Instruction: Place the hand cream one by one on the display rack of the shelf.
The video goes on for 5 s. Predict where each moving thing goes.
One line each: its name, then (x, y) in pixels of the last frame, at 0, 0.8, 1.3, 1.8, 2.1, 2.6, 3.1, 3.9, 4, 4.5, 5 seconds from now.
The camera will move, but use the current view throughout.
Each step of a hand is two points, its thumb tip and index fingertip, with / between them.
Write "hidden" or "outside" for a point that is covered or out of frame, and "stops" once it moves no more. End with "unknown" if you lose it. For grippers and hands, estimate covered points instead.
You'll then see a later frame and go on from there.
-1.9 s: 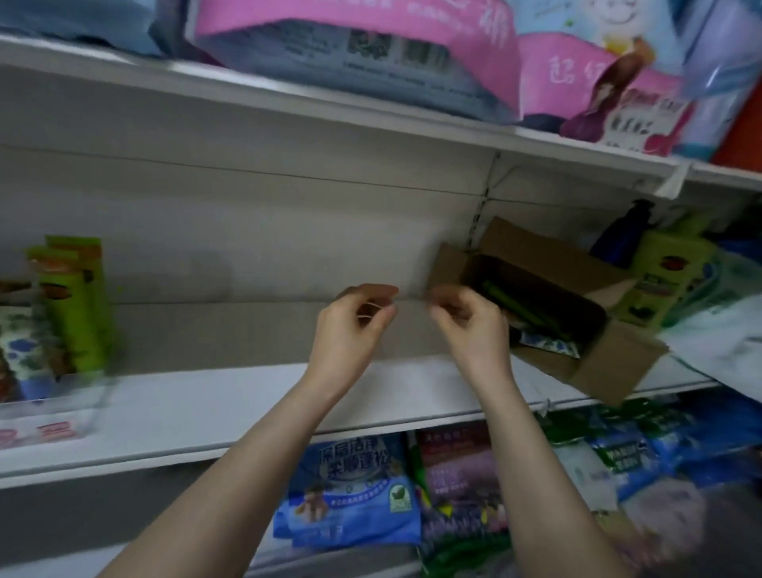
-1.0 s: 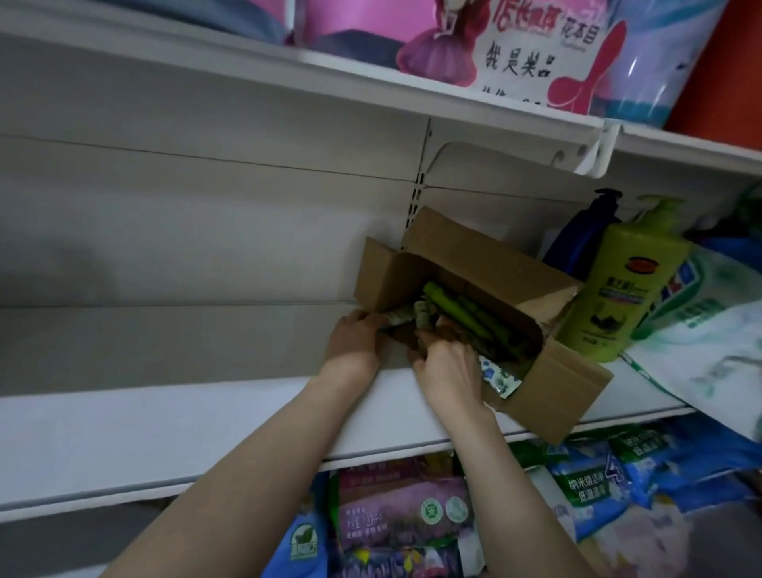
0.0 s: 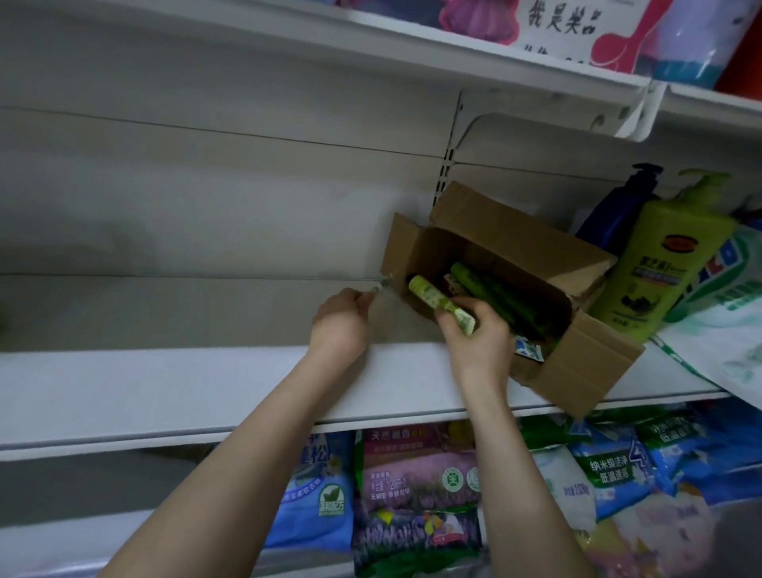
blueberry-print hand cream tube: (379, 287) (118, 279) outside outside outside outside outside outside outside outside outside
light green patterned hand cream tube: (441, 304) (201, 293) outside outside outside outside outside outside stops
left hand: (365, 294)/(365, 302) (106, 289)/(122, 293) outside outside unknown
right hand: (440, 309)/(448, 303) (187, 269)/(190, 281) outside outside outside outside outside outside outside outside outside

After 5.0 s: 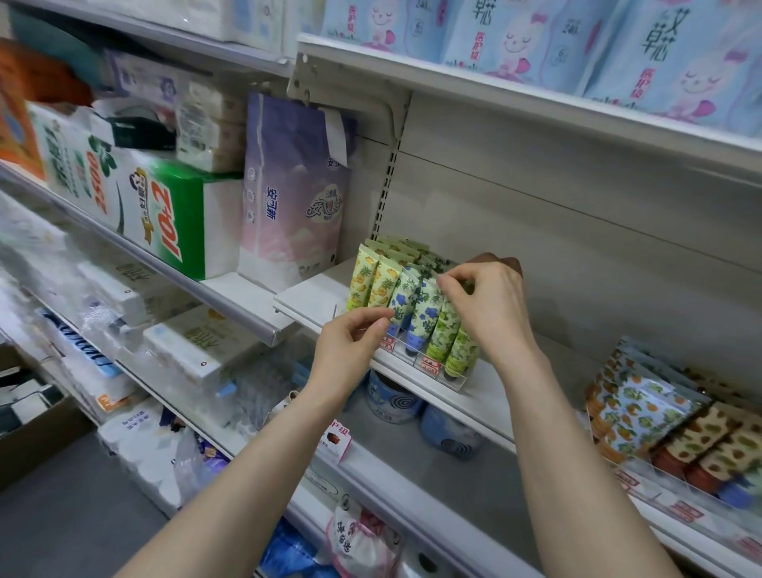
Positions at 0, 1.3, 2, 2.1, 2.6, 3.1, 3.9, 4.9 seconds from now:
left hand: (385, 319)/(395, 310) outside outside outside outside outside outside outside
right hand: (441, 272)/(439, 282) outside unknown

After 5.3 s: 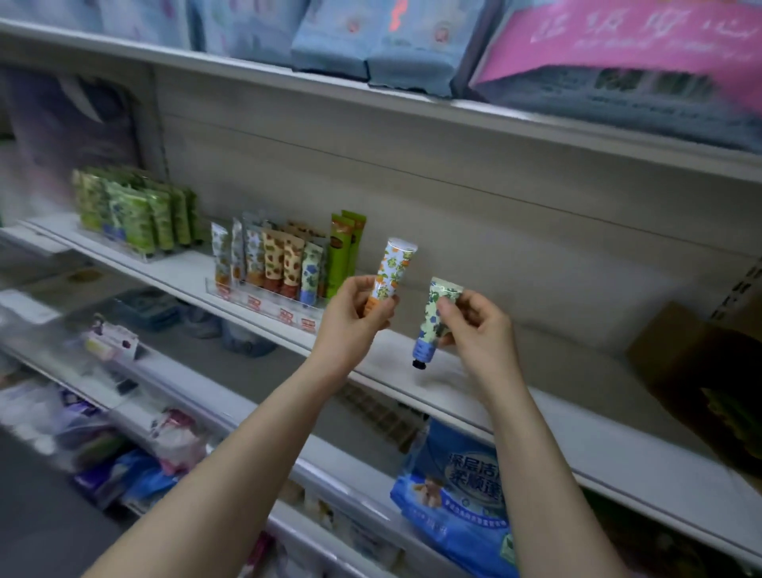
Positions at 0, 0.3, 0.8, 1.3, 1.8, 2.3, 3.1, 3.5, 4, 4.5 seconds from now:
blueberry-print hand cream tube: (435, 322) (376, 284) (308, 272) (298, 281) stops
orange-print pale blue hand cream tube: (388, 277) (308, 256) (259, 257) (269, 259) (260, 250) (246, 257) (239, 263) stops
left hand: (392, 301)/(383, 285) (306, 277)/(297, 259) (253, 276)/(241, 259) (266, 278)/(254, 259) (240, 265)/(230, 247) (226, 267)/(217, 245) (219, 247)/(203, 212) (271, 215)/(272, 176) (420, 263)/(431, 218) (614, 359)/(631, 316)
right hand: (441, 302)/(440, 306) (378, 265)/(381, 275) (300, 257)/(303, 255) (297, 239)/(301, 237) (255, 219)/(259, 229) (237, 225)/(246, 229) (237, 218)/(244, 220) (304, 216)/(316, 199) (446, 277)/(463, 253) (653, 379)/(670, 354)

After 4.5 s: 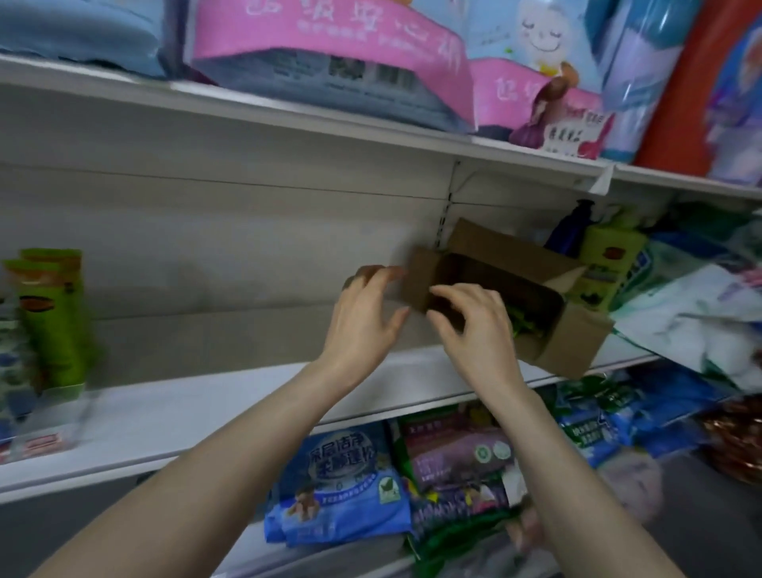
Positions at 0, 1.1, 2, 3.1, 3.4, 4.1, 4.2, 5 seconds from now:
beige and red hand cream tube: hidden (462, 302) (460, 332) (324, 307) (220, 319) outside outside outside
long lime green hand cream tube: (475, 310) (475, 310) (473, 320) (368, 296) (264, 304) (42, 324) (29, 328) (3, 348)
left hand: (406, 307)/(404, 269) (447, 323)/(453, 304) (450, 330)/(447, 320) (322, 315)/(331, 310) (219, 325)/(232, 326) outside outside outside
right hand: (432, 310)/(434, 287) (477, 329)/(479, 319) (482, 335)/(489, 327) (370, 273)/(376, 271) (262, 272)/(269, 273) (24, 288)/(60, 285) (14, 291)/(47, 288) outside/(29, 279)

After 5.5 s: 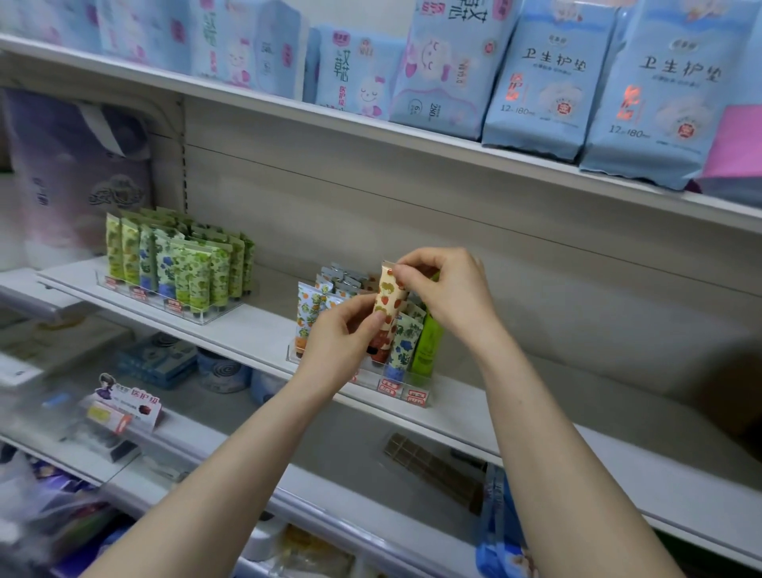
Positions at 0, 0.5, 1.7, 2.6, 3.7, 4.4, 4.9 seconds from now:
beige and red hand cream tube: (387, 306) (366, 320) hidden hidden hidden hidden hidden
left hand: (381, 312)/(391, 295) (335, 306)/(347, 293) (409, 292)/(422, 280) outside outside outside outside
right hand: (397, 264)/(394, 270) (374, 279)/(371, 283) (434, 290)/(430, 287) outside outside outside outside

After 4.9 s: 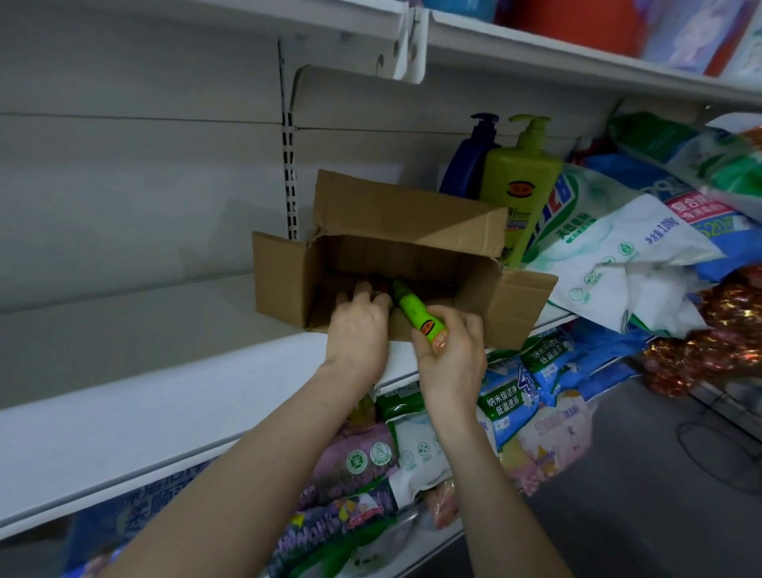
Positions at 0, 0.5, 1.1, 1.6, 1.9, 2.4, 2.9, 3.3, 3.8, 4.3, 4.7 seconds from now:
beige and red hand cream tube: (349, 291) (345, 306) (79, 340) outside hidden hidden hidden hidden hidden hidden hidden
long lime green hand cream tube: (420, 316) (402, 292) (141, 305) outside outside outside outside stops
left hand: (367, 319)/(383, 296) (351, 300)/(338, 278) (57, 306)/(53, 287) outside unknown
right hand: (415, 335)/(427, 311) (395, 287)/(410, 262) (105, 260)/(120, 252) outside unknown

